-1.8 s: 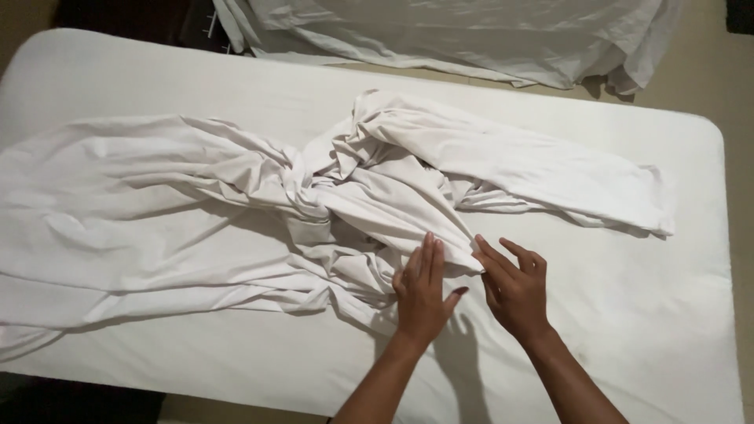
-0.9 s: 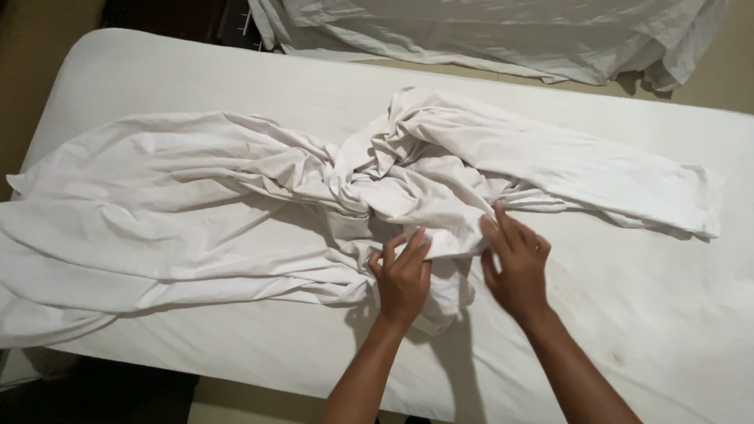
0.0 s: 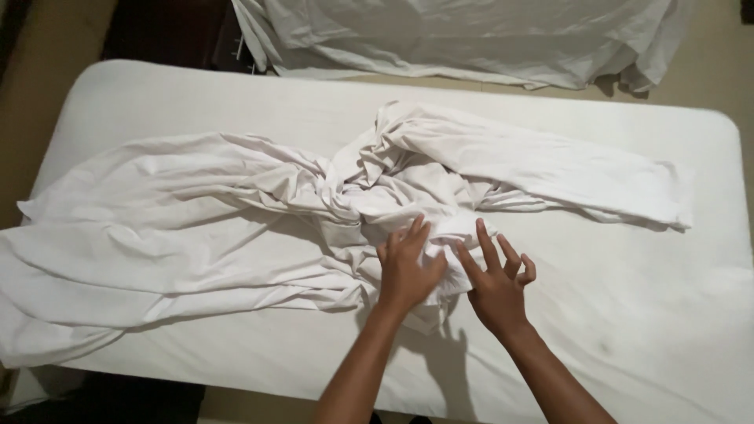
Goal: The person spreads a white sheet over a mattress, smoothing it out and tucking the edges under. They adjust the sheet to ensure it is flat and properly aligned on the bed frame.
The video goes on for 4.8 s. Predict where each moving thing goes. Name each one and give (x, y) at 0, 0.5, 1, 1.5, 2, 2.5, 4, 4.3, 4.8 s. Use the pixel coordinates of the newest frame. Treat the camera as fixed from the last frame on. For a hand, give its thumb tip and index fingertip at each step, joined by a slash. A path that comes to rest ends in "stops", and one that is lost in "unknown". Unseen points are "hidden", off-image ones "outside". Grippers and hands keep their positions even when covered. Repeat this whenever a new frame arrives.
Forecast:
white bed sheet: (336, 206) (331, 195) (313, 214) (316, 238) (319, 259) (300, 272) (321, 282) (326, 285) (349, 281)
left hand: (441, 253)/(430, 228) (447, 289)/(438, 252) (455, 290)/(427, 258) (495, 307)/(450, 276) (465, 307)/(458, 271) (457, 289)/(463, 269) (492, 295)/(499, 276) (408, 267)/(413, 246) (536, 291)/(554, 267)
right hand: (488, 278)/(457, 246) (482, 280)/(461, 260) (494, 290)/(476, 266) (522, 304)/(504, 276) (545, 322)/(516, 303) (652, 304)/(635, 280) (557, 330)/(551, 322) (590, 345)/(583, 339) (557, 304)/(556, 292)

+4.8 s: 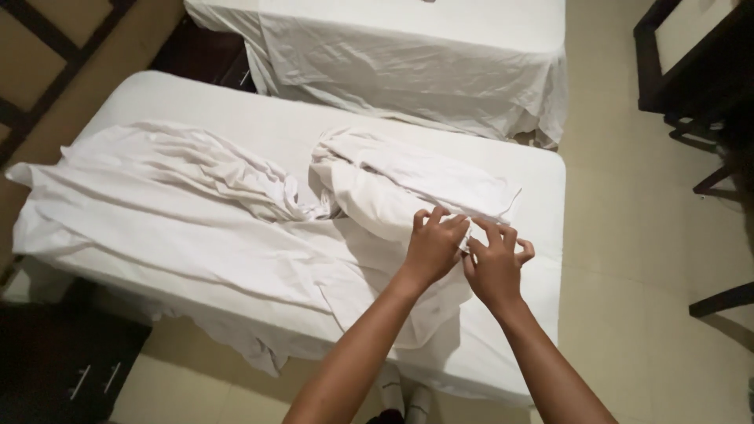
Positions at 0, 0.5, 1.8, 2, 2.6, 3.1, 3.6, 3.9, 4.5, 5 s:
white bed sheet: (304, 218) (355, 225) (515, 300) (485, 292) (568, 356) (592, 369) (592, 301) (617, 269) (620, 303) (536, 249)
left hand: (452, 245)/(465, 224) (380, 221)/(391, 197) (423, 259)/(432, 235) (446, 260)/(459, 239) (469, 269)/(468, 250) (498, 263)/(475, 258) (507, 252)/(475, 246) (503, 253)/(488, 243) (507, 271)/(504, 258) (471, 258)/(454, 236)
right hand: (467, 257)/(467, 247) (524, 262)/(521, 257) (528, 256)/(522, 247) (506, 275)/(505, 249) (509, 266)/(502, 255) (512, 264)/(499, 245) (515, 265)/(501, 247) (512, 272)/(497, 255) (507, 247)/(495, 247) (533, 231)/(524, 228)

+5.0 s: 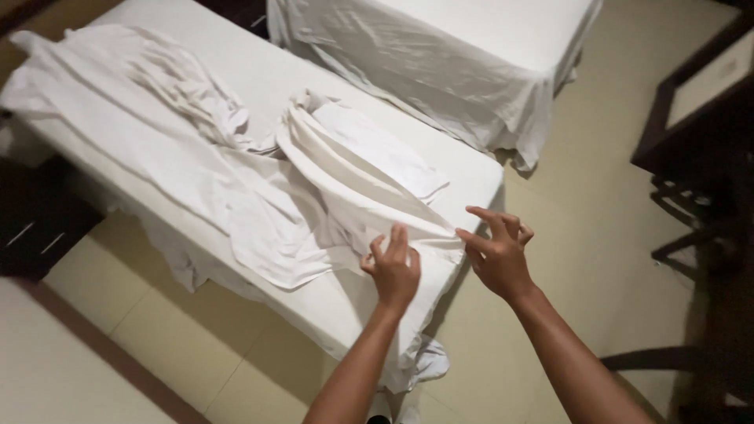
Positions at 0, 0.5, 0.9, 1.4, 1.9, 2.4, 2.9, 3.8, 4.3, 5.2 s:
white bed sheet: (262, 163) (334, 98) (427, 87) (657, 125) outside outside (595, 139) (595, 139) (595, 139) (329, 167)
left hand: (412, 256)/(403, 229) (479, 284)/(458, 236) (474, 274)/(458, 227) (488, 268)/(500, 236) (588, 296)/(595, 270) (551, 292)/(548, 270) (490, 277)/(472, 256) (407, 313)/(381, 300) (388, 301)/(369, 287) (387, 262)/(365, 252)
right hand: (467, 244)/(457, 238) (501, 260)/(489, 245) (528, 266)/(523, 256) (627, 288)/(621, 278) (600, 299)/(593, 286) (612, 287)/(602, 274) (583, 275)/(582, 249) (510, 264)/(499, 236) (453, 268)/(439, 245) (395, 257)/(388, 227)

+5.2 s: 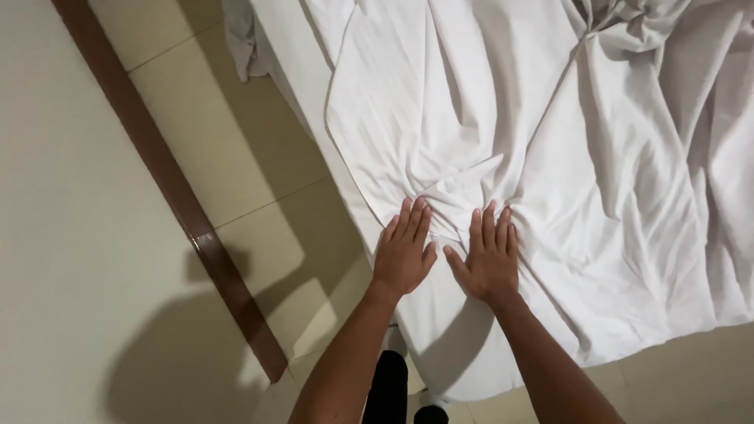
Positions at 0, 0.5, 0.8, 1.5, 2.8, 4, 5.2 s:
white bed sheet: (530, 118) (517, 136) (508, 238) outside (560, 338) (700, 366) (590, 253)
left hand: (433, 244)/(425, 206) (422, 238)/(425, 212) (409, 238)/(417, 218) (405, 295)/(413, 282) (439, 349)/(440, 320) (374, 323)/(374, 315) (441, 375)/(455, 343)
right hand: (447, 249)/(481, 210) (449, 251)/(474, 211) (452, 255)/(464, 217) (457, 323)/(451, 292) (469, 364)/(481, 329) (407, 383)/(405, 358) (472, 379)/(496, 349)

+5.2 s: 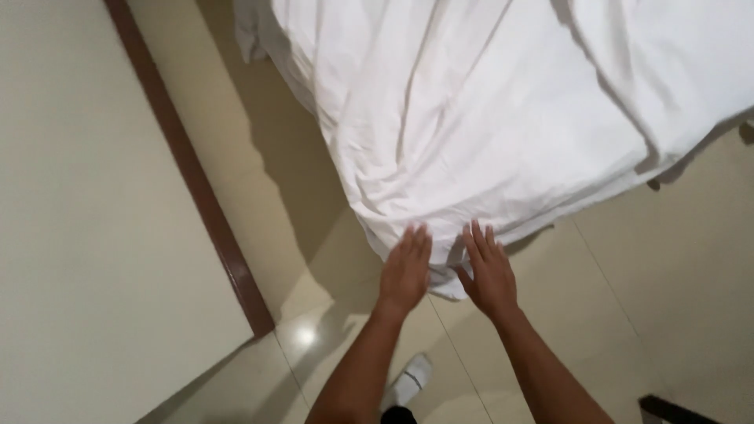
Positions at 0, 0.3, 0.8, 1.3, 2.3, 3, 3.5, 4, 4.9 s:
white bed sheet: (483, 82) (490, 95) (490, 98) (454, 65) outside stops
left hand: (426, 270)/(428, 236) (430, 262)/(429, 225) (437, 245)/(441, 223) (360, 283)/(367, 268) (292, 390)/(294, 348) outside/(333, 415) (502, 357)/(510, 283) (620, 281)/(641, 179) outside
right hand: (456, 268)/(465, 228) (445, 264)/(460, 221) (471, 243)/(467, 222) (395, 287)/(389, 267) (443, 393)/(454, 357) outside outside outside outside

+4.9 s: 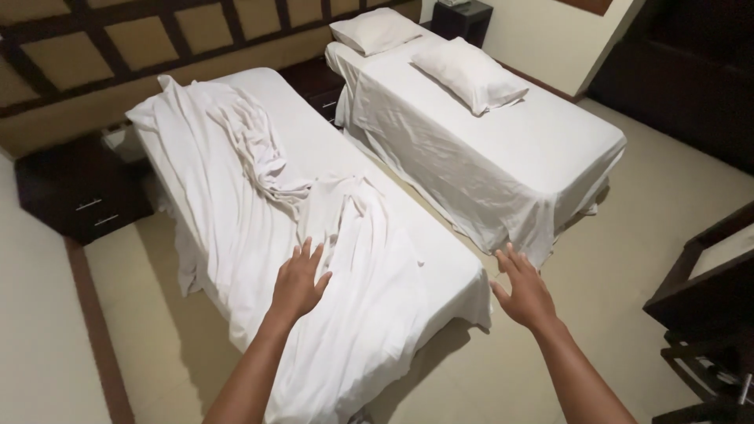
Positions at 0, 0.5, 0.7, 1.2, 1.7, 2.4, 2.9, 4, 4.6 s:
left hand: (329, 273)/(320, 243) (400, 224)/(389, 195) (430, 211)/(414, 181) (436, 188)/(415, 162) (438, 155)/(418, 137) (411, 127)/(392, 113) (393, 109)/(373, 100) (354, 87)/(334, 81) (313, 76)/(295, 70)
right hand: (491, 283)/(499, 249) (534, 223)/(542, 194) (544, 210)/(552, 180) (530, 187)/(531, 159) (517, 146)/(515, 122) (473, 108)/(468, 89) (436, 90)/(428, 75) (381, 59)/(372, 47) (342, 47)/(332, 36)

